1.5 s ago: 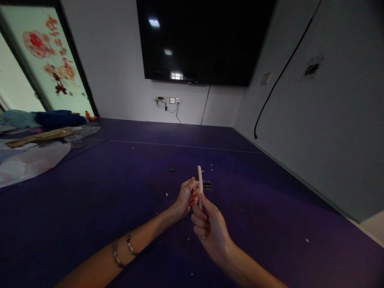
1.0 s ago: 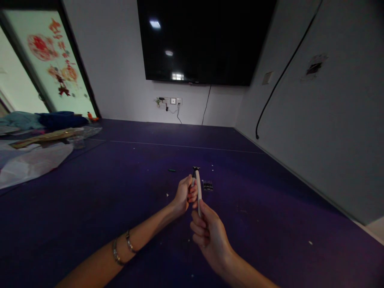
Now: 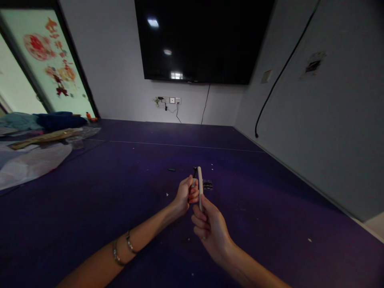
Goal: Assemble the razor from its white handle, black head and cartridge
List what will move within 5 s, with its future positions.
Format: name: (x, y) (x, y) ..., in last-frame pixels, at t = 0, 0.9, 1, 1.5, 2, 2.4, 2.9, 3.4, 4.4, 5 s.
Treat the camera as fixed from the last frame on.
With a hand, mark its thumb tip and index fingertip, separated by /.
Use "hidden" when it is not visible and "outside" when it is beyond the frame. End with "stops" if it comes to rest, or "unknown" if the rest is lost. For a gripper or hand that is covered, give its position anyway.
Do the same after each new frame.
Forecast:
razor handle with black head: (194, 182) (190, 179) (190, 179) (192, 182) (195, 187) stops
white toothbrush: (200, 186) (205, 170) (204, 172) (203, 174) (209, 171) (207, 175) (205, 176) (208, 176) (205, 177) (209, 174)
left hand: (194, 173)/(196, 184) (189, 173)/(194, 179) (189, 174)/(194, 180) (191, 177)/(195, 183) (193, 183)/(197, 187) stops
right hand: (202, 195)/(201, 207) (210, 173)/(209, 179) (209, 174)/(209, 181) (209, 176)/(208, 181) (212, 173)/(211, 177) (212, 176)/(212, 183) (211, 176)/(210, 180) (212, 177)/(210, 180) (210, 177)/(208, 181) (211, 175)/(211, 181)

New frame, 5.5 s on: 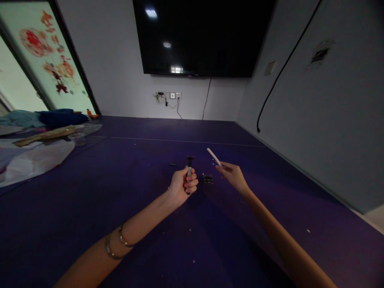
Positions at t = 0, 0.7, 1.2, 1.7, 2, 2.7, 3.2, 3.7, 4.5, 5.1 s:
razor handle with black head: (189, 171) (190, 170) (194, 173) (195, 176) (194, 177) (195, 177) (196, 178) (196, 178) (195, 178) (199, 180)
white toothbrush: (217, 160) (205, 199) (201, 195) stops
left hand: (189, 167)/(192, 171) (190, 164)/(194, 171) (194, 167)/(198, 174) (195, 169)/(198, 177) (195, 170)/(198, 179) (196, 170)/(198, 179) (196, 171)/(199, 179) (197, 171)/(199, 180) (196, 171)/(198, 180) (202, 176)/(202, 179)
right hand: (217, 166)/(216, 163) (202, 188)/(205, 193) (200, 187)/(204, 190) (213, 176)/(212, 176) (211, 178)/(208, 176) (212, 178)/(209, 178) (212, 178)/(208, 178) (211, 178)/(209, 179) (212, 173)/(208, 173) (211, 169)/(208, 167)

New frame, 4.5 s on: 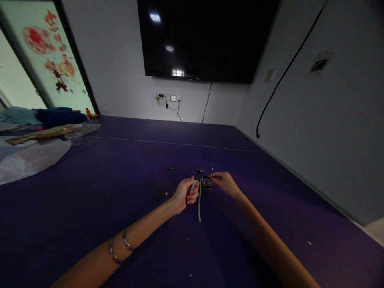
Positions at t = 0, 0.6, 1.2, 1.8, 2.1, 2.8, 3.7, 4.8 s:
black razor cartridge: (206, 178) (206, 173) (203, 173) stops
left hand: (195, 177)/(197, 187) (202, 182)/(202, 185) (203, 187)/(200, 188) stops
right hand: (211, 178)/(207, 178) (211, 175)/(208, 173) (209, 175)/(203, 170) (209, 175)/(203, 173) (211, 175)/(207, 176) (212, 175)/(213, 179) (214, 176)/(213, 181) (214, 174)/(211, 177)

